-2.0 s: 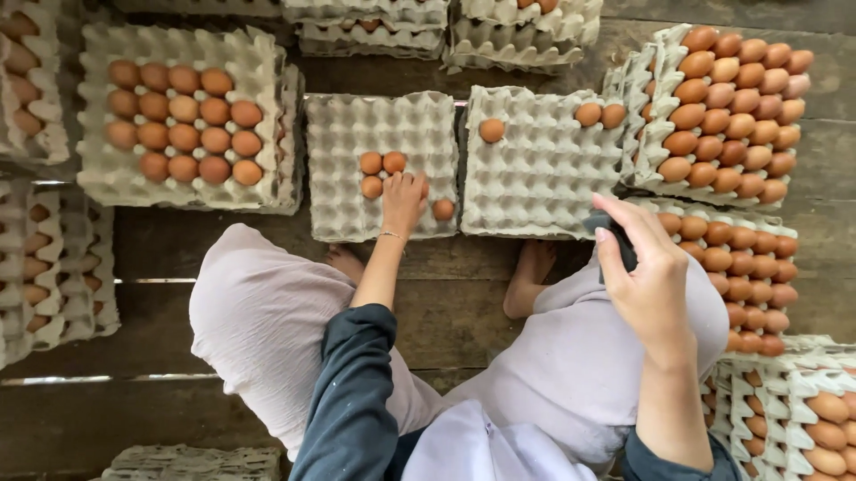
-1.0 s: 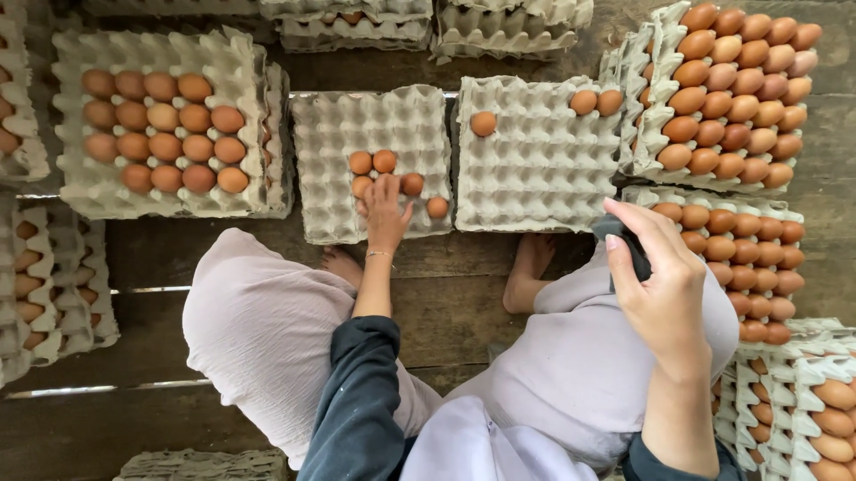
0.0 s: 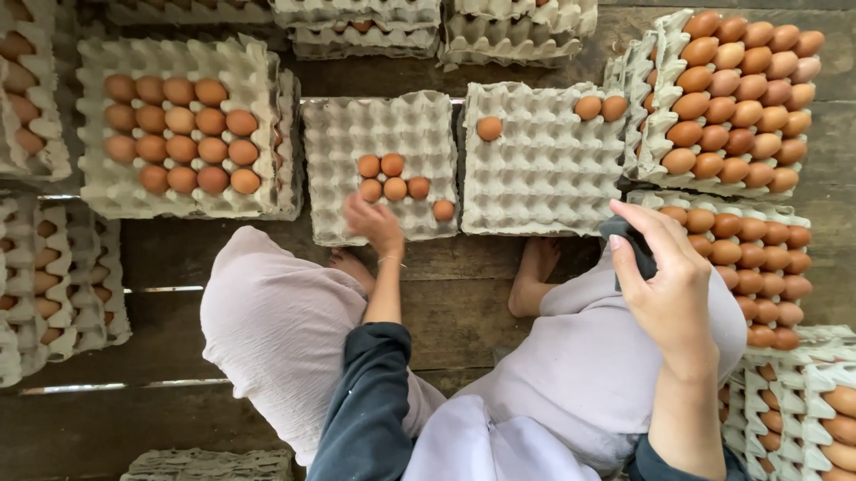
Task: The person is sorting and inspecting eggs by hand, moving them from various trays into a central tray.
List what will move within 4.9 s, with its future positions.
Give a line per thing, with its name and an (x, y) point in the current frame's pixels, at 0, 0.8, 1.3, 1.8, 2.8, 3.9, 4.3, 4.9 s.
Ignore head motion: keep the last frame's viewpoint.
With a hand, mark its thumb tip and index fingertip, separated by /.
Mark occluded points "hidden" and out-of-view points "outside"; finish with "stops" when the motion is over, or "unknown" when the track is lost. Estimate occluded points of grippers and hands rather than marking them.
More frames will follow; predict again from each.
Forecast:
brown egg: (490, 128) (503, 121) (509, 119) (554, 154) (622, 283) (691, 255) (698, 257) (711, 250)
dark gray scouring pad: (629, 247) (647, 253) (667, 249) (657, 253) (620, 270) (660, 258) (657, 254) (664, 259)
left hand: (375, 204)/(362, 189) (490, 151)/(486, 120) (493, 142)/(489, 113) (517, 113)/(538, 129) (585, 206)/(611, 186) (625, 209)/(646, 196) (627, 209)/(645, 199) (619, 198)/(641, 177)
right hand: (616, 242)/(617, 206) (632, 241)/(630, 213) (650, 235)/(649, 208) (642, 236)/(645, 209) (596, 239)/(594, 239) (651, 230)/(649, 227) (651, 228)/(650, 225) (664, 227)/(654, 210)

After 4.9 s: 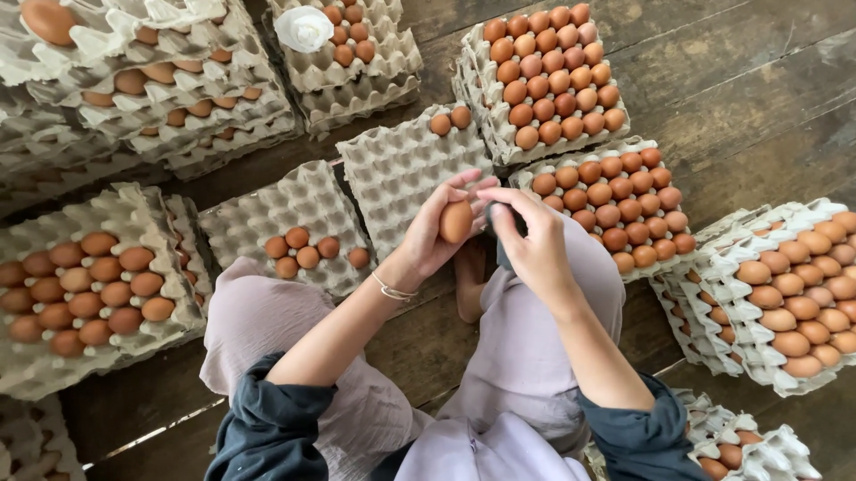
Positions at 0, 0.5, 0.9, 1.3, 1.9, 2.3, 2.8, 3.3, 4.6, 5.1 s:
brown egg: (456, 222) (490, 200) (491, 202) (477, 206) (477, 208) (478, 209) (477, 211) (475, 210) (469, 214) (467, 221)
left hand: (462, 195)/(477, 171) (457, 188)/(468, 195) (469, 186)/(487, 177) (466, 188)/(486, 199) (466, 191)/(482, 192) (466, 193)/(484, 192) (467, 197)/(483, 194) (462, 193)/(482, 195) (457, 192)/(476, 199) (457, 199)/(472, 203)
right hand: (493, 206)/(479, 196) (471, 222)/(498, 174) (472, 221)/(498, 175) (479, 226)/(482, 180) (477, 223)/(484, 178) (479, 224)/(484, 182) (478, 221)/(482, 183) (477, 222)/(482, 183) (470, 226)/(474, 189) (472, 224)/(473, 192)

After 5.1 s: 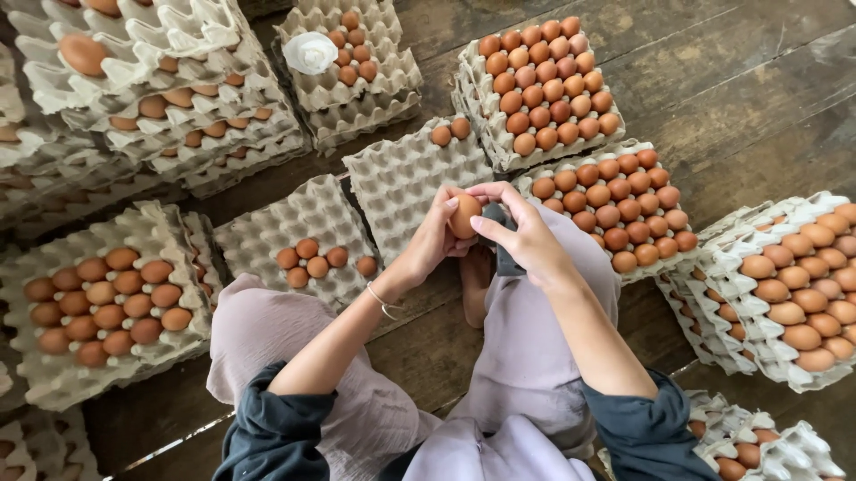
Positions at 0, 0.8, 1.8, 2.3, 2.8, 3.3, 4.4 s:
brown egg: (464, 216) (431, 231) (426, 224) stops
dark gray scouring pad: (500, 230) (472, 244) (461, 235) stops
left hand: (454, 196)/(469, 200) (418, 208)/(443, 216) (415, 205)/(427, 209) stops
right hand: (469, 219)/(468, 189) (438, 237)/(433, 203) (431, 227)/(427, 201) (433, 223)/(429, 202) (429, 232)/(427, 201) stops

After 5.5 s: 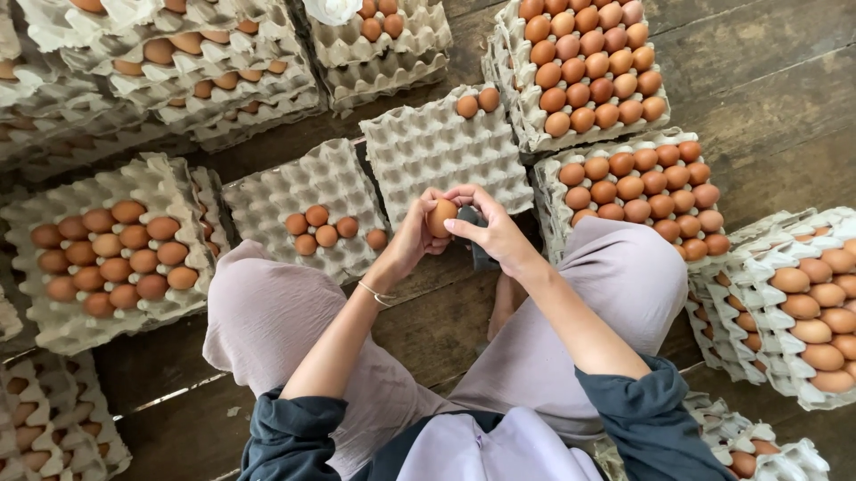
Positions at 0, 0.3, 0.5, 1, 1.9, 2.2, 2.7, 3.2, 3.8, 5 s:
dark gray scouring pad: (475, 230) (474, 230) (475, 230) (474, 231) (455, 225) (462, 210) (461, 224) (465, 227) (466, 229) (471, 233)
left hand: (436, 199)/(444, 203) (431, 197)/(444, 200) (430, 199)/(443, 201) (432, 199)/(444, 202) (439, 197)/(454, 211) (439, 194)/(449, 208) (429, 183)/(444, 200) (431, 188)/(447, 201) (432, 190)/(450, 208) (437, 193)/(456, 209)
right hand: (444, 223)/(446, 195) (448, 224)/(446, 196) (447, 224)/(445, 197) (446, 227)/(445, 199) (440, 213)/(438, 215) (446, 205)/(447, 201) (438, 222)/(437, 187) (437, 228)/(437, 188) (439, 224)/(437, 192) (442, 219)/(438, 193)

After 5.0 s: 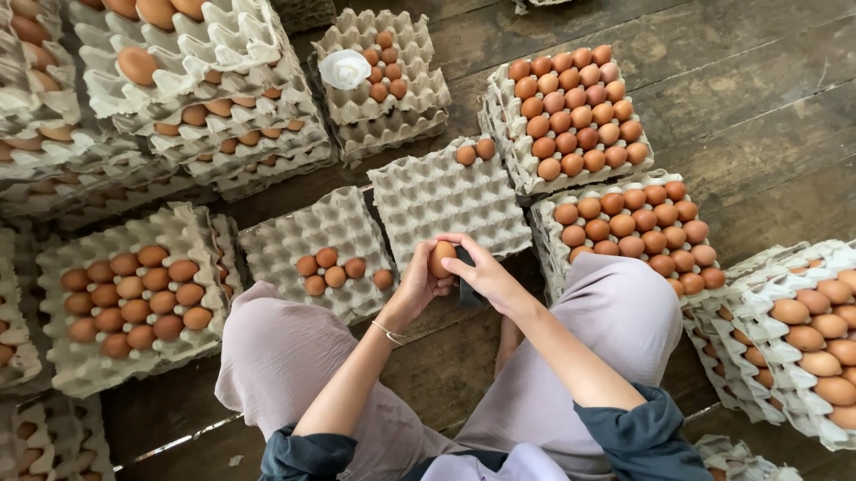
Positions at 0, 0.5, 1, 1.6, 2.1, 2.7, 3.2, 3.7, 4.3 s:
dark gray scouring pad: (467, 271) (471, 282) (450, 266) (448, 269) (466, 262) (468, 265) (468, 271) (469, 271) (481, 249)
right hand: (440, 259)/(436, 236) (449, 249)/(439, 241) (439, 265)/(436, 257) (436, 261)/(432, 259) (462, 245)/(447, 241) (440, 259)/(435, 232) (452, 247)/(443, 233) (455, 249)/(444, 233) (463, 242)/(459, 225)

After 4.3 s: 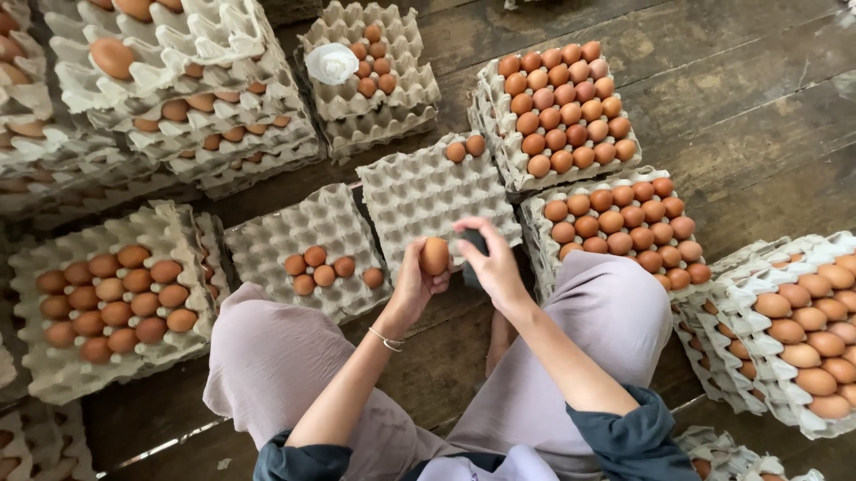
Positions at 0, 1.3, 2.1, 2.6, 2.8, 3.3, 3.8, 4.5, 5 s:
dark gray scouring pad: (473, 250) (438, 270) (453, 254) (460, 260) stops
right hand: (456, 243)/(452, 225) (427, 271)/(425, 269) (429, 262)/(433, 221) (436, 255)/(432, 233) (426, 274)/(426, 235) (435, 269)/(433, 237) (438, 265)/(435, 237) (439, 260)/(434, 240) (434, 267)/(431, 240)

